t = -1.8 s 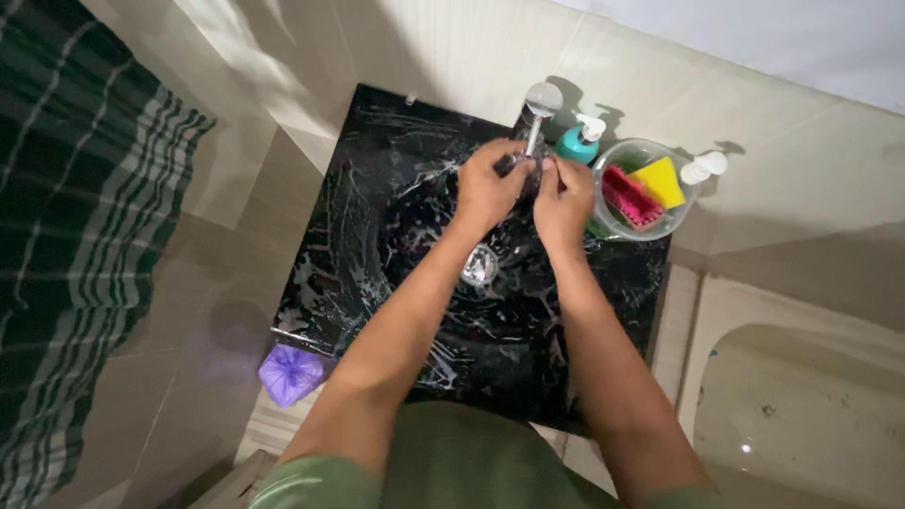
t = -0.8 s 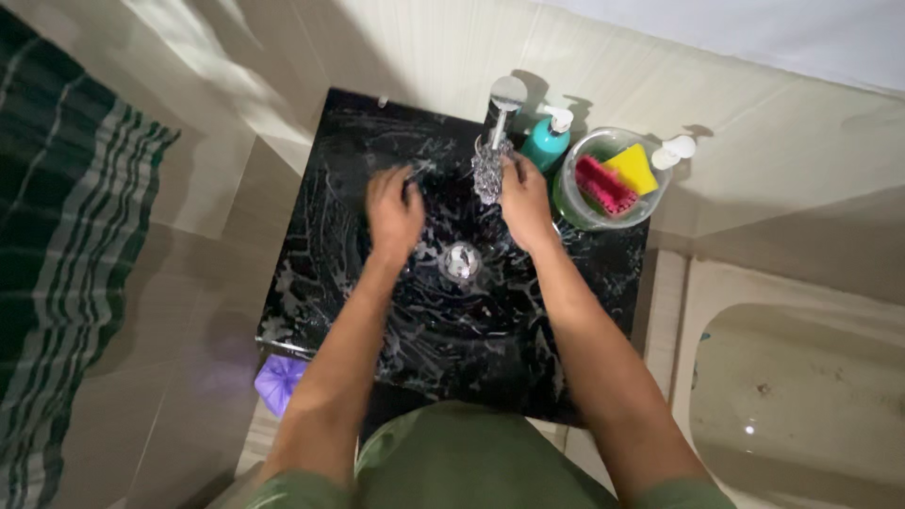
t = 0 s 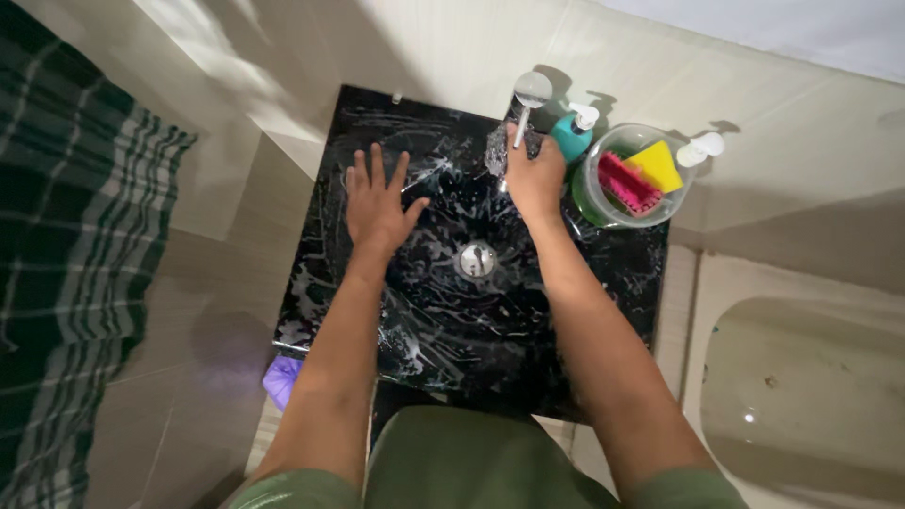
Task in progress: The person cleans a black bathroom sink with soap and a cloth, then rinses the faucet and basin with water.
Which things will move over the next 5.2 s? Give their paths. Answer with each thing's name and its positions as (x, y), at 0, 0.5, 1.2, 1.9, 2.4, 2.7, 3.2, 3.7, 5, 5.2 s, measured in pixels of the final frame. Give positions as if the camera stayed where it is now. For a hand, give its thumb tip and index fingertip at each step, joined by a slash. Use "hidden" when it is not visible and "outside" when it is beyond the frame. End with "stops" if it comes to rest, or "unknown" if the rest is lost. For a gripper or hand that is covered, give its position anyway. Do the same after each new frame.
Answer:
steel wool scourer: (499, 150) (493, 152) (489, 155) (519, 83) (497, 77) (489, 105) (508, 68) (519, 64) (505, 78) (511, 112)
left hand: (424, 200)/(403, 151) (425, 200)/(404, 152) (420, 197)/(400, 152) (515, 136)/(527, 132) (500, 134)/(517, 129) (474, 116)/(478, 93) (503, 81)/(499, 63) (513, 76)/(509, 48) (504, 88)/(494, 66) (510, 126)/(504, 106)
right hand: (512, 132)/(518, 141) (507, 131)/(508, 142) (501, 142)/(515, 141) (528, 78)/(527, 62) (502, 72)/(512, 47) (490, 121)/(498, 94) (513, 89)/(516, 68) (526, 89)/(531, 53) (520, 95)/(519, 68) (526, 123)/(521, 95)

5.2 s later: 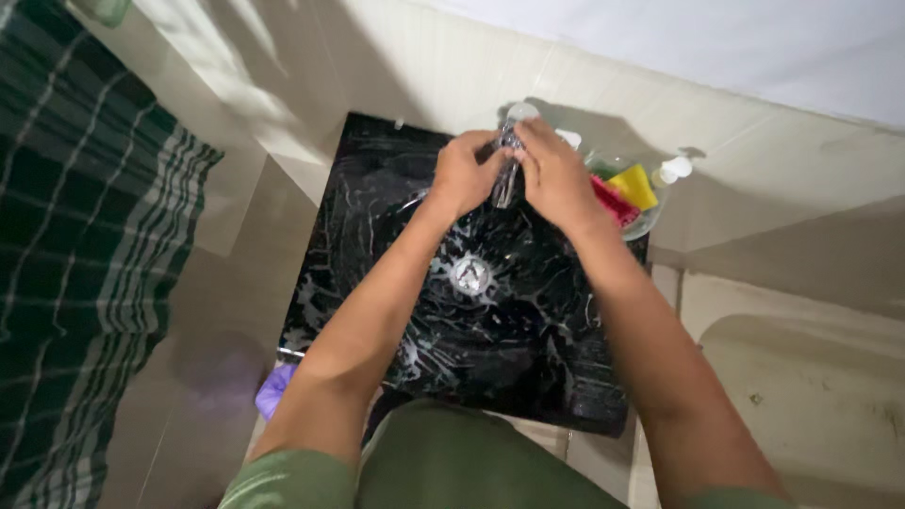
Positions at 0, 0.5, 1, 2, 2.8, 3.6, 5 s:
steel wool scourer: (508, 139) (497, 125) (506, 121) (501, 145) (498, 170) (518, 189) (511, 182)
left hand: (507, 152)/(501, 134) (493, 141)/(489, 123) (503, 130)/(497, 111) (496, 150)/(491, 139) (493, 175)/(486, 160) (512, 203)/(514, 186) (505, 199)/(507, 178)
right hand: (522, 149)/(517, 123) (509, 141)/(506, 114) (517, 142)/(518, 112) (510, 164)/(512, 140) (506, 188)/(511, 162) (513, 211)/(505, 198) (508, 206)/(513, 184)

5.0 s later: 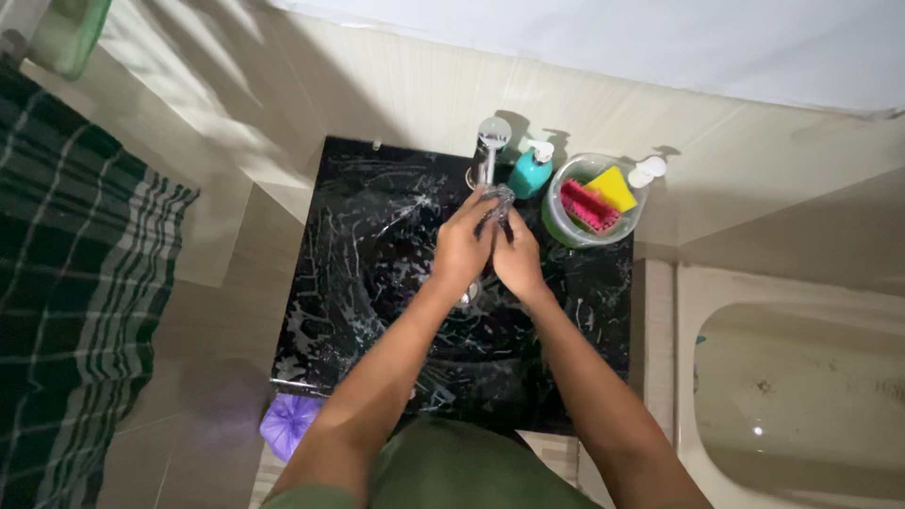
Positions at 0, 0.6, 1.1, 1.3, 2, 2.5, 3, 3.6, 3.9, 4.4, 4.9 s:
steel wool scourer: (498, 202) (467, 173) (493, 182) (493, 194) (477, 197) (469, 272) (499, 347) (471, 377) (534, 342) (539, 287) (474, 284)
left hand: (493, 219)/(493, 199) (455, 181)/(463, 181) (480, 182)/(480, 161) (487, 197)/(489, 175) (470, 211)/(475, 202) (474, 268)/(468, 254) (469, 344)/(465, 328) (446, 362)/(447, 354) (503, 342)/(507, 333) (537, 284)/(538, 266) (472, 268)/(482, 263)
right hand: (497, 225)/(501, 203) (471, 200)/(474, 166) (493, 193)/(498, 175) (491, 209)/(486, 196) (481, 216)/(491, 189) (480, 294)/(479, 260) (508, 351)/(512, 332) (481, 380)/(480, 370) (529, 356)/(539, 330) (602, 286)/(610, 261) (490, 229)/(496, 189)

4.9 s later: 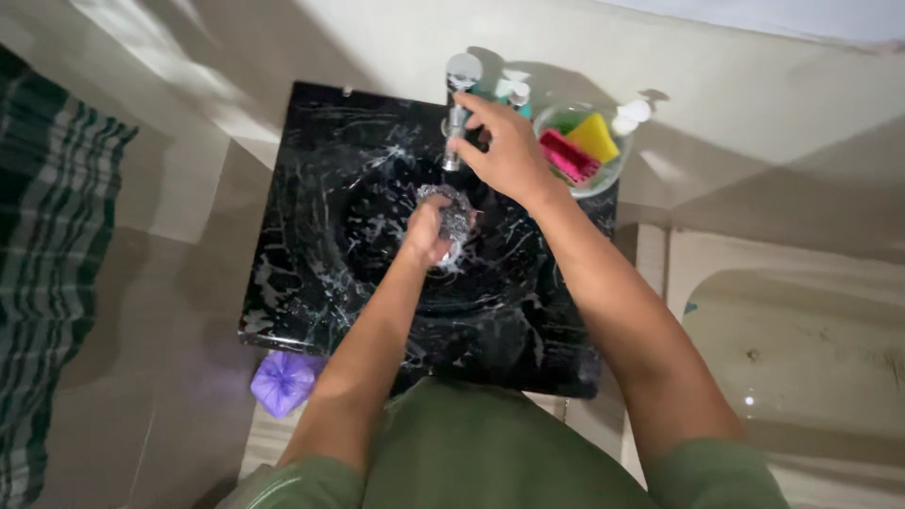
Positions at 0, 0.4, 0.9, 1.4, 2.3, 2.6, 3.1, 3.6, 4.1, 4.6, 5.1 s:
steel wool scourer: (451, 215) (463, 179) (469, 175) (455, 175) (473, 157) (471, 143) (471, 140) (482, 149) (484, 143) (487, 136) (478, 134)
chrome faucet lever handle: (462, 73) (482, 52) (490, 45) stops
left hand: (448, 197)/(459, 193) (453, 163)/(466, 150) (459, 143)/(474, 157) (461, 150)/(461, 155) (459, 140)/(478, 143) (461, 148)/(484, 147) (462, 142)/(480, 145) (477, 147)/(486, 142) (466, 133)/(496, 137) (465, 138)/(486, 148) (462, 135)/(481, 129)
right hand: (458, 142)/(462, 98) (464, 81)/(475, 51) (467, 149)/(471, 136) (473, 198)/(471, 194) (472, 161)/(477, 147) (473, 136)/(477, 141) (473, 136)/(478, 128) (472, 137)/(480, 128) (458, 138)/(472, 134) (471, 124)/(479, 123) (467, 129)/(478, 113)

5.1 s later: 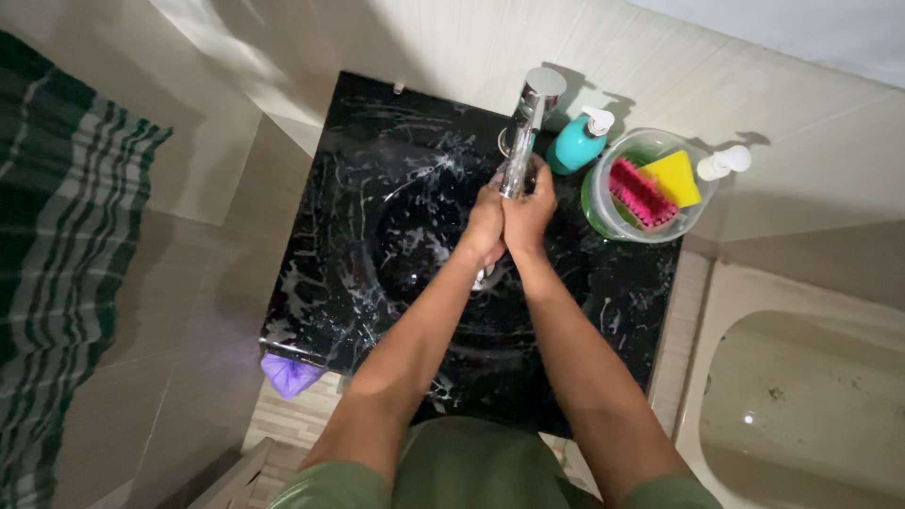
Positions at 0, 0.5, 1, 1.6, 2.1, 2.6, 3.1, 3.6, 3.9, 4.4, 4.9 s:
steel wool scourer: (520, 180) (525, 186) (529, 193) (503, 177) hidden hidden hidden hidden (540, 183) (520, 187) (490, 204)
left hand: (502, 178)/(524, 170) (498, 168)/(515, 180) (504, 179)/(522, 176) (492, 169)/(527, 174) (491, 166)/(520, 174) (491, 160)/(512, 168) (485, 165)/(504, 194) (510, 156)/(511, 166) (539, 179)/(531, 167) (492, 173)/(508, 176) (483, 176)/(508, 181)
right hand: (509, 176)/(524, 158) (502, 180)/(512, 180) (517, 178)/(523, 171) (490, 187)/(504, 165) (500, 165)/(504, 172) (500, 184)/(502, 165) (507, 195)/(504, 174) (515, 206)/(515, 179) (555, 178)/(541, 161) (504, 171)/(518, 179) (480, 205)/(490, 182)

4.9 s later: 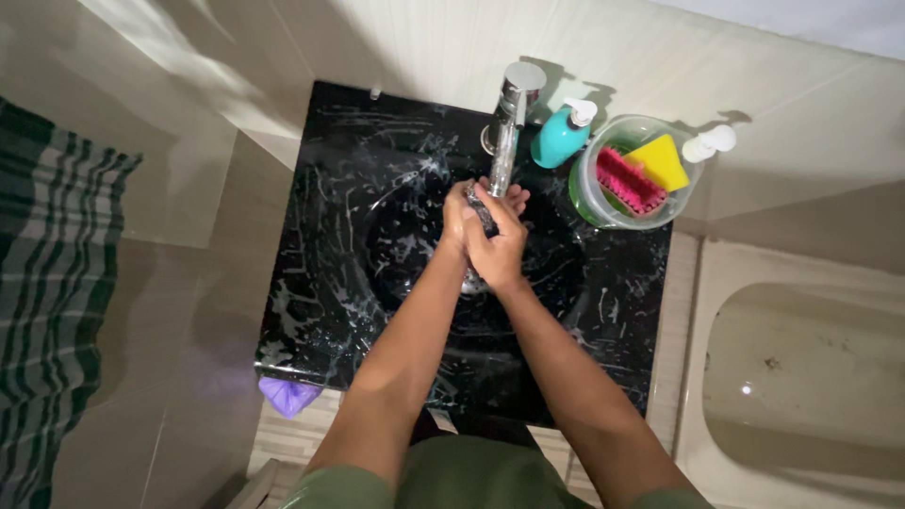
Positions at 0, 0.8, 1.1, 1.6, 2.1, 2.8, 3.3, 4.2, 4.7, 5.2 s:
steel wool scourer: (481, 208) (486, 214) (498, 205) (492, 202) hidden hidden (510, 183) (493, 209) (486, 178) hidden
left hand: (471, 180)/(497, 184) (476, 190)/(501, 194) (486, 177)/(517, 182) (488, 180)/(526, 181) (488, 175)/(518, 179) (485, 172)/(513, 172) (499, 169)/(519, 173) (485, 191)/(489, 200) (468, 176)/(497, 167) (480, 166)/(506, 168)
right hand: (471, 210)/(479, 187) (470, 206)/(481, 201) (476, 191)/(486, 187) (477, 199)/(493, 177) (483, 183)/(495, 186) (488, 168)/(500, 170) (494, 182)/(509, 160) (473, 208)/(493, 198) (478, 181)/(493, 163) (486, 166)/(493, 177)

